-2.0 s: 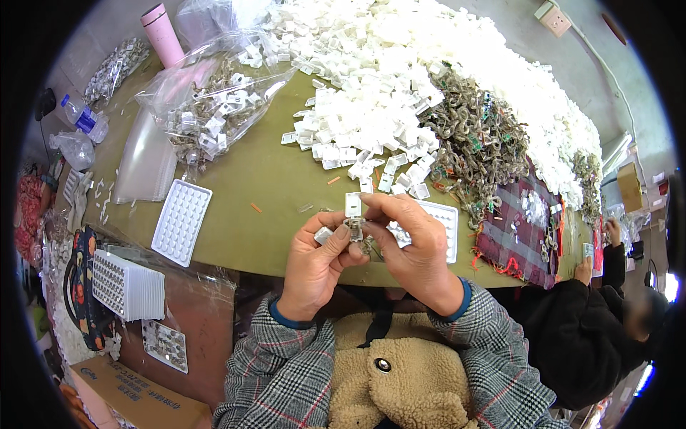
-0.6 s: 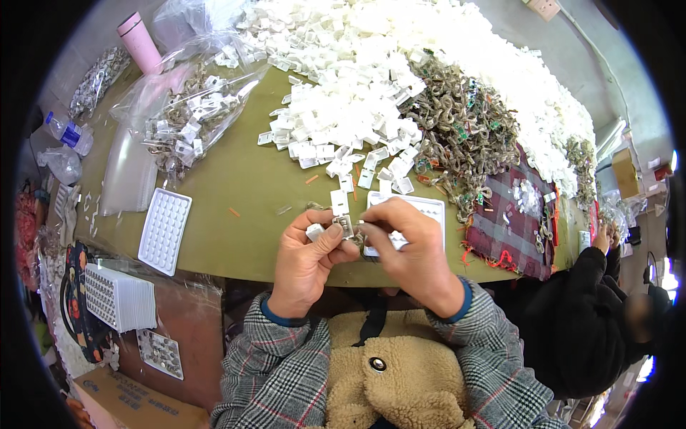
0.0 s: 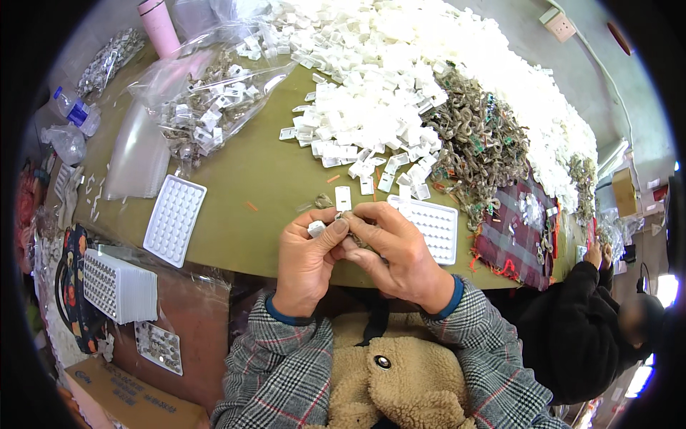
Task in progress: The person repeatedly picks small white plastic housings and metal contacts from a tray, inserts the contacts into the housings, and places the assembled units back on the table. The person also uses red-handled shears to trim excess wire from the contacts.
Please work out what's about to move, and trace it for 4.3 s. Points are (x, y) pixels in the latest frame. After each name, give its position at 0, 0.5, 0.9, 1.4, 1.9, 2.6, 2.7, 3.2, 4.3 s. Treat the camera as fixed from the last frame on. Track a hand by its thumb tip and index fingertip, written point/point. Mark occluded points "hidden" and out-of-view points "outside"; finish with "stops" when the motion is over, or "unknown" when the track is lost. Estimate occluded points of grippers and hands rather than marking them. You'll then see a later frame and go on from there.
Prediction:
white plastic housing with wire: (343, 206) (352, 200) (348, 216) (296, 192) (303, 188) (356, 222) (356, 224) (358, 224) (309, 198)
left hand: (334, 219)/(338, 212) (340, 204)/(350, 204) (327, 202)/(344, 208) (287, 186)/(307, 186) (296, 182)/(313, 181) (341, 216)/(354, 206) (340, 217)/(355, 210) (349, 219)/(357, 212) (305, 197)/(311, 191)
right hand: (352, 251)/(346, 220) (349, 198)/(355, 195) (364, 241)/(366, 220) (432, 248)/(438, 235) (498, 254)/(498, 247) (384, 227)/(372, 195) (381, 232)/(369, 203) (380, 227)/(379, 214) (377, 236)/(377, 222)

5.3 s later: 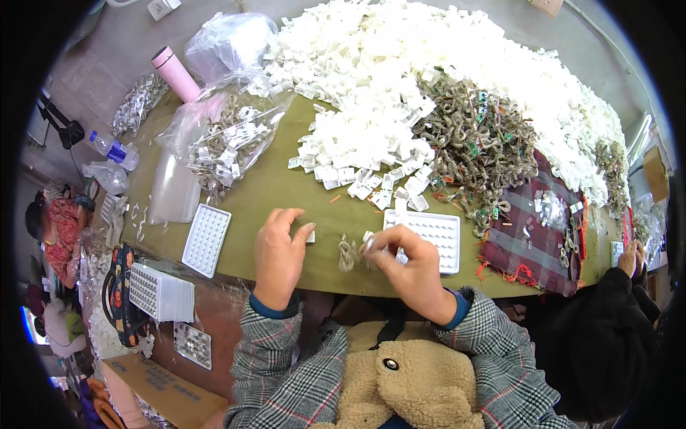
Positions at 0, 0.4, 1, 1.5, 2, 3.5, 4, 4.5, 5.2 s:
white plastic housing: hidden hidden (351, 204) (332, 216) (327, 224) (316, 234) (319, 239) (319, 245) (325, 254)
coiled wire with green contact board: (346, 255) (344, 260) (345, 262) (359, 247) (345, 260) (359, 254) (361, 251) (358, 252) (358, 255)
left hand: (308, 221)/(302, 215) (353, 197)/(352, 187) (335, 208)/(340, 204) (333, 227)/(336, 213) (321, 231)/(329, 224) (324, 241)/(321, 232) (333, 247)/(322, 236) (333, 251)/(322, 237) (339, 256)/(326, 242)
right hand: (371, 253)/(375, 247) (361, 281)/(353, 274) (359, 262)/(360, 254) (358, 224)/(355, 220) (342, 227)/(339, 231) (350, 249)/(352, 246) (350, 245)/(353, 243) (348, 250)/(352, 246) (349, 252)/(353, 251)

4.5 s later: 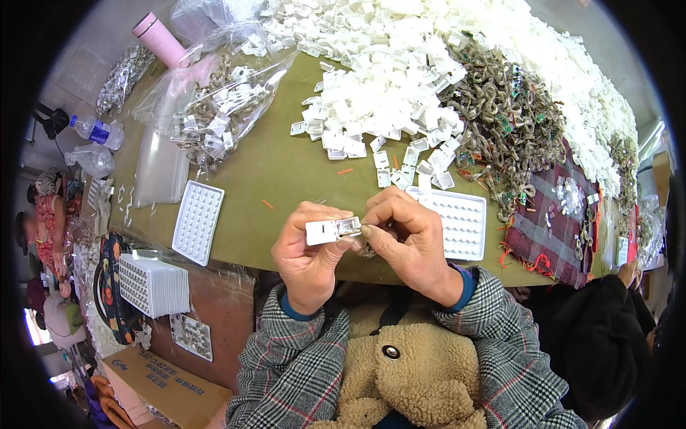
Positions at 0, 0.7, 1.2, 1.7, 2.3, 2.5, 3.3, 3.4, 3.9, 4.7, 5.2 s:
white plastic housing: (332, 230) (339, 241) (329, 194) (328, 197) (329, 199) (338, 198) (369, 213) (369, 211) (354, 211) (368, 211) (354, 209)
coiled wire with green contact board: (377, 238) (377, 242) (370, 226) (364, 225) (359, 218) (361, 215) hidden hidden hidden hidden hidden
left hand: (350, 238)/(336, 221) (357, 245)/(341, 227) (320, 209)/(336, 190) (327, 215)/(334, 198) (327, 215)/(334, 199) (330, 214)/(341, 199) (355, 225)/(370, 212) (353, 224)/(367, 211) (349, 223)/(359, 212) (355, 225)/(369, 212) (349, 226)/(360, 215)
right hand: (365, 234)/(370, 231) (366, 237)/(371, 235) (365, 226)/(360, 212) (433, 222)/(434, 215) (444, 219)/(449, 214) (448, 227)/(444, 217) (385, 238)/(374, 221) (390, 232)/(379, 211) (421, 231)/(417, 213) (402, 232)/(398, 223) (365, 244)/(362, 222)

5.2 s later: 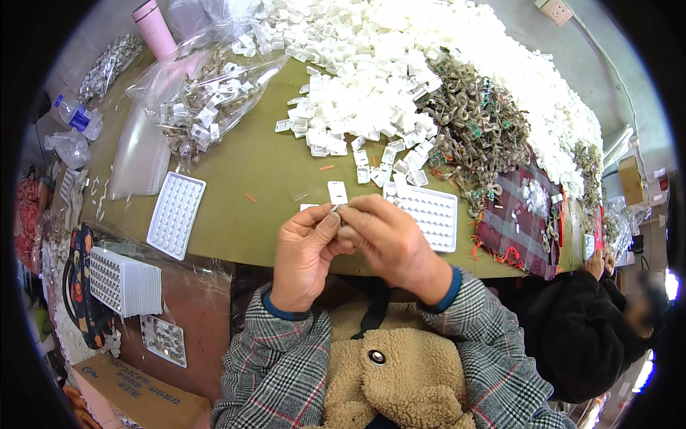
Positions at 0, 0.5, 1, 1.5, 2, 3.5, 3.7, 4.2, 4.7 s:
white plastic housing: (338, 201) (341, 202) (331, 209) (316, 191) (346, 204) (332, 193) (308, 190) (294, 178) (339, 198)
coiled wire with green contact board: hidden hidden hidden hidden hidden hidden hidden (323, 211) (358, 221)
left hand: (332, 217)/(342, 207) (346, 218)/(349, 214) (310, 198)/(322, 202) (285, 184)/(295, 200) (342, 208)/(347, 199) (317, 195)/(328, 189) (294, 183)/(307, 180) (278, 175)/(293, 168) (322, 196)/(334, 181)
right hand: (349, 233)/(347, 211) (347, 200)/(347, 197) (341, 227)/(340, 206) (332, 233)/(347, 217) (357, 220)/(362, 205) (351, 221)/(358, 207) (388, 242)/(392, 228) (510, 229)/(512, 225) (416, 217)/(413, 212)

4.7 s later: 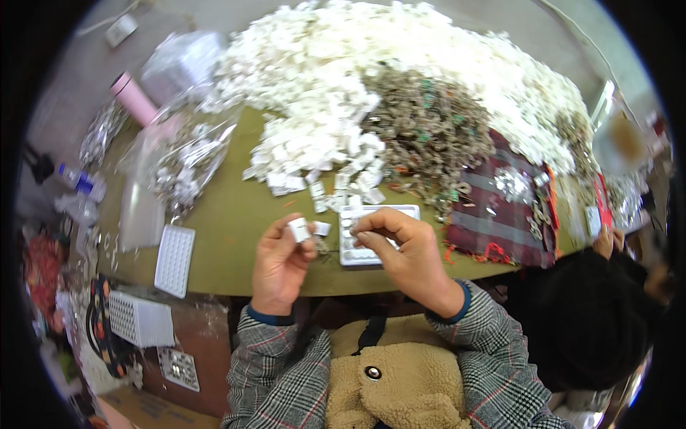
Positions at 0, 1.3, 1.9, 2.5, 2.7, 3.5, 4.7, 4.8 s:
white plastic housing with wire: (320, 228) (320, 228) (320, 228) (320, 228) (320, 228) (195, 118) hidden hidden
white plastic housing: (299, 230) (307, 238) (305, 236) (278, 230) (280, 244) hidden hidden hidden
white plastic housing: hidden hidden hidden hidden hidden hidden (408, 276) (410, 291)
coiled wire with green contact board: (319, 247) (327, 255) (316, 251) (305, 247) (303, 246) (170, 149) hidden hidden
left hand: (283, 230)/(294, 215) (295, 236)/(307, 225) (294, 234)/(306, 223) (274, 229)/(281, 216) (307, 245)/(287, 216) (191, 144)/(193, 149) (394, 297)/(399, 290) (402, 303)/(401, 293)
right hand: (366, 234)/(362, 230) (323, 231)/(319, 227) (319, 234)/(314, 227) (390, 216)/(387, 197) (438, 229)/(436, 221) (441, 249)/(439, 243) (403, 278)/(399, 269) (405, 289)/(404, 282)

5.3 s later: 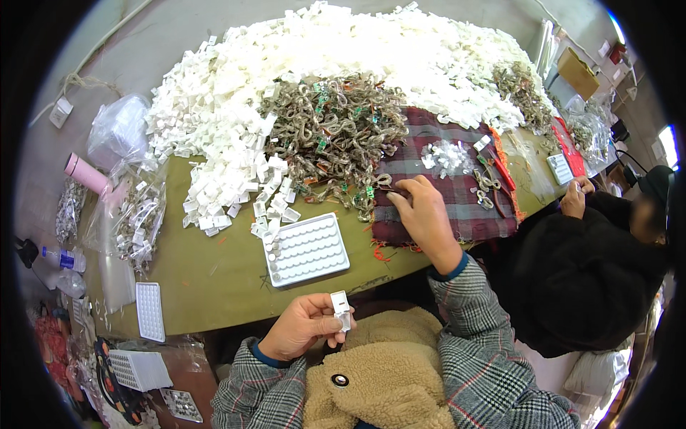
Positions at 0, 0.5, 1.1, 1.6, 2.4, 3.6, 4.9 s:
white plastic housing: (341, 311) (356, 291) (357, 287) (362, 283) (368, 299) (344, 287) (330, 304)
coiled wire with green contact board: (379, 183) (388, 192) (369, 148) (377, 257) (380, 289) (360, 296) (363, 305)
left hand: (342, 321)/(350, 311) (357, 306)/(359, 297) (361, 303)/(361, 292) (369, 298)/(370, 280) (372, 316)/(373, 299) (345, 296)/(350, 281) (352, 309)/(337, 298)
right hand: (393, 194)/(397, 187) (403, 184)/(407, 177) (370, 141)/(372, 133) (378, 266)/(372, 246) (385, 286)/(377, 276) (362, 297)/(363, 291) (364, 308)/(365, 301)

